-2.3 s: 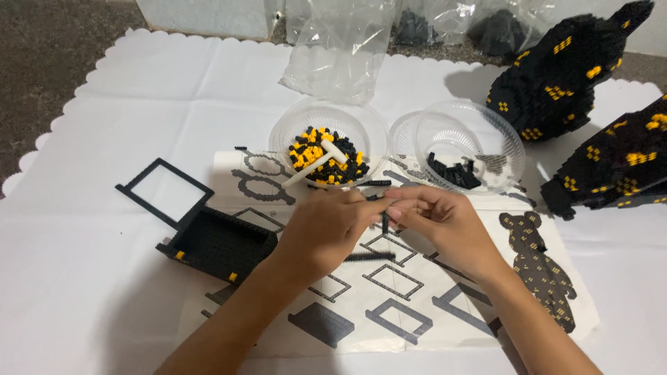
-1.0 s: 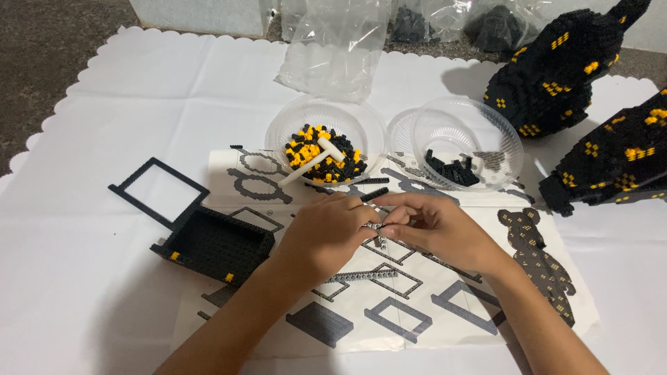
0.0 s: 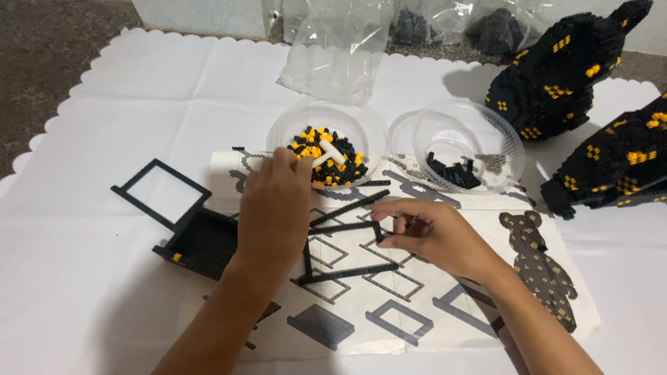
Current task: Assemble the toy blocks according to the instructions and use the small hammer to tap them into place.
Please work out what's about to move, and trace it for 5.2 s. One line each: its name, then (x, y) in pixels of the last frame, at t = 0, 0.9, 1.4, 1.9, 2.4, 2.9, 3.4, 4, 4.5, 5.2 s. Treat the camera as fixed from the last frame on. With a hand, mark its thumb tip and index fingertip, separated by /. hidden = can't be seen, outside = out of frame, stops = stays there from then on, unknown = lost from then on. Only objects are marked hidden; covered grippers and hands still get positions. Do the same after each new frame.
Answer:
small white hammer: (318, 160) (344, 207) (372, 213) (365, 214) (368, 220) (365, 217) (372, 223) (359, 215) (360, 215) (355, 227)
left hand: (307, 188)/(302, 167) (306, 257)/(327, 228) (342, 266)/(358, 231) (328, 275)/(347, 226) (324, 273)/(348, 228) (321, 267)/(345, 227) (325, 279)/(349, 229) (323, 274)/(344, 219) (315, 276)/(340, 222) (308, 279)/(335, 233)
right hand: (383, 247)/(369, 216) (381, 247)/(369, 198) (376, 247)/(371, 218) (375, 249)/(367, 216) (376, 246)/(366, 199) (377, 249)/(370, 222) (375, 244)/(364, 198) (376, 247)/(365, 205) (369, 252)/(371, 221) (370, 252)/(365, 196)

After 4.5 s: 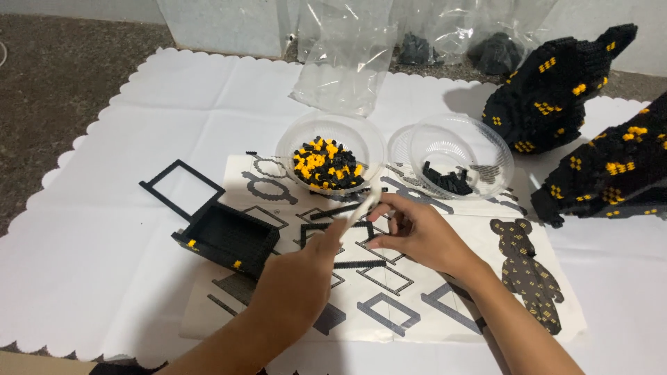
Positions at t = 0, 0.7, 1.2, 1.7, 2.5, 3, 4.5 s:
small white hammer: (360, 211) (357, 224) (345, 205) (320, 230) (315, 156) (325, 165) (318, 169)
black rectangular block frame: (338, 246) (337, 246) (339, 246) (339, 246) (346, 234) (346, 231) (344, 223)
left hand: (316, 266)/(341, 217) (311, 271)/(337, 230) (308, 267)/(327, 211) (278, 283)/(302, 238) (275, 195)/(292, 166) (343, 179)/(349, 183) (326, 225)/(349, 203)
right hand: (367, 247)/(371, 218) (369, 246)/(366, 195) (370, 247)/(364, 196) (370, 246)/(365, 199) (376, 244)/(370, 193) (384, 232)/(377, 189) (391, 212)/(384, 188)

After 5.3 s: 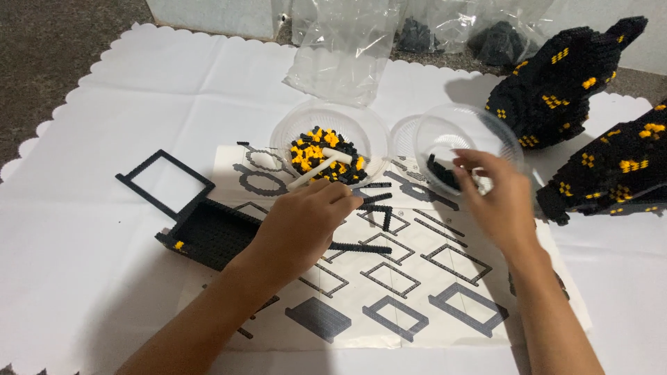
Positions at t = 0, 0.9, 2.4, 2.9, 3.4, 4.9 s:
black rectangular block frame: (348, 226) (351, 228) (344, 226) (349, 222) (351, 221) (352, 212)
clear plastic bowl of black blocks: (469, 150) (473, 156) (480, 158) stops
tiny black block: hidden hidden hidden (450, 167) (440, 170) (395, 193)
left hand: (330, 228)/(355, 205) (332, 228)/(357, 205) (341, 220)/(353, 205) (342, 214)/(358, 199) (347, 210)/(360, 196) (390, 227)/(393, 214)
right hand: (457, 171)/(457, 153) (447, 191)/(443, 170) (455, 183)/(447, 162) (453, 173)/(448, 160) (448, 175)/(442, 166) (404, 202)/(394, 199)

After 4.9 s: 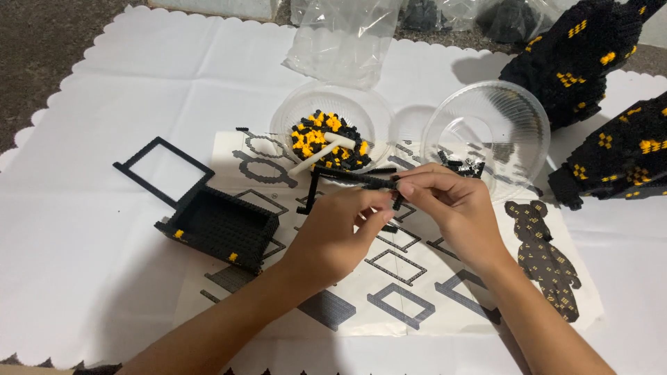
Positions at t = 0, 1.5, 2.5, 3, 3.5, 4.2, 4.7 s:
tiny black block: (395, 179) (390, 186) (395, 187) (386, 196) (381, 198) hidden hidden
left hand: (390, 214)/(393, 200) (388, 194)/(385, 193) (381, 189)/(382, 190) (377, 188)/(378, 188) stops
right hand: (404, 188)/(394, 185) (392, 199)/(389, 186) (397, 200)/(394, 179) (386, 211)/(382, 184) (381, 214)/(379, 186) stops

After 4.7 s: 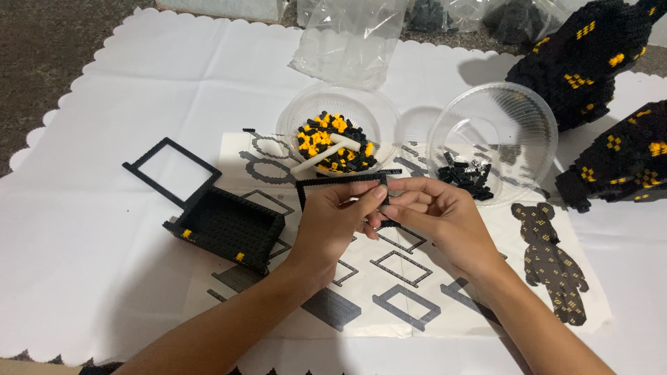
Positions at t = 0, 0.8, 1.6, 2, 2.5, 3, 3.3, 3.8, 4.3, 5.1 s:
black rectangular block frame: (344, 203) (344, 204) (344, 205) (341, 203) (351, 204) (346, 213) (339, 211) (349, 210) (352, 214) (356, 222)
left hand: (383, 188)/(382, 188) (383, 189)/(382, 189) (384, 192)/(382, 192) (382, 191)/(379, 192) (375, 202)/(382, 200) (376, 186)/(378, 177) (370, 186)/(376, 177) (381, 201)/(389, 189) (376, 198)/(379, 187) (372, 201)/(374, 193)
right hand: (385, 219)/(382, 187) (384, 220)/(382, 187) (383, 220)/(381, 187) (383, 223)/(381, 186) (390, 209)/(389, 181) (383, 217)/(379, 185) (392, 204)/(381, 187) (389, 220)/(384, 206) (394, 220)/(391, 208) (400, 213)/(392, 194)

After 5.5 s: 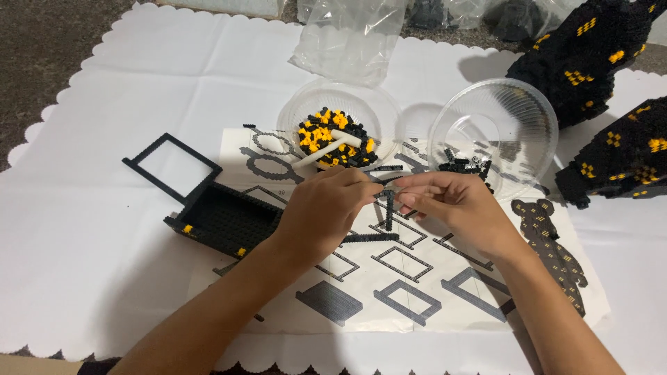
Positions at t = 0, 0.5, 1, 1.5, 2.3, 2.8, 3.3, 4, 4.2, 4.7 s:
small white hammer: (326, 149) (326, 149) (326, 149) (329, 144) (369, 182) (363, 207) (366, 205) (360, 196) (357, 199) (314, 110)
left hand: (370, 200)/(375, 192) (372, 202)/(375, 195) (372, 203)/(375, 193) (362, 162)/(358, 152) (334, 163)/(338, 181) (335, 190)/(341, 190) (334, 188)/(341, 193) (333, 186)/(338, 194) (329, 185)/(333, 191) (295, 105)/(299, 108)
right hand: (406, 203)/(398, 186) (405, 199)/(396, 186) (404, 204)/(393, 190) (403, 211)/(392, 197) (392, 232)/(387, 175) (395, 235)/(382, 178) (393, 253)/(384, 177) stops

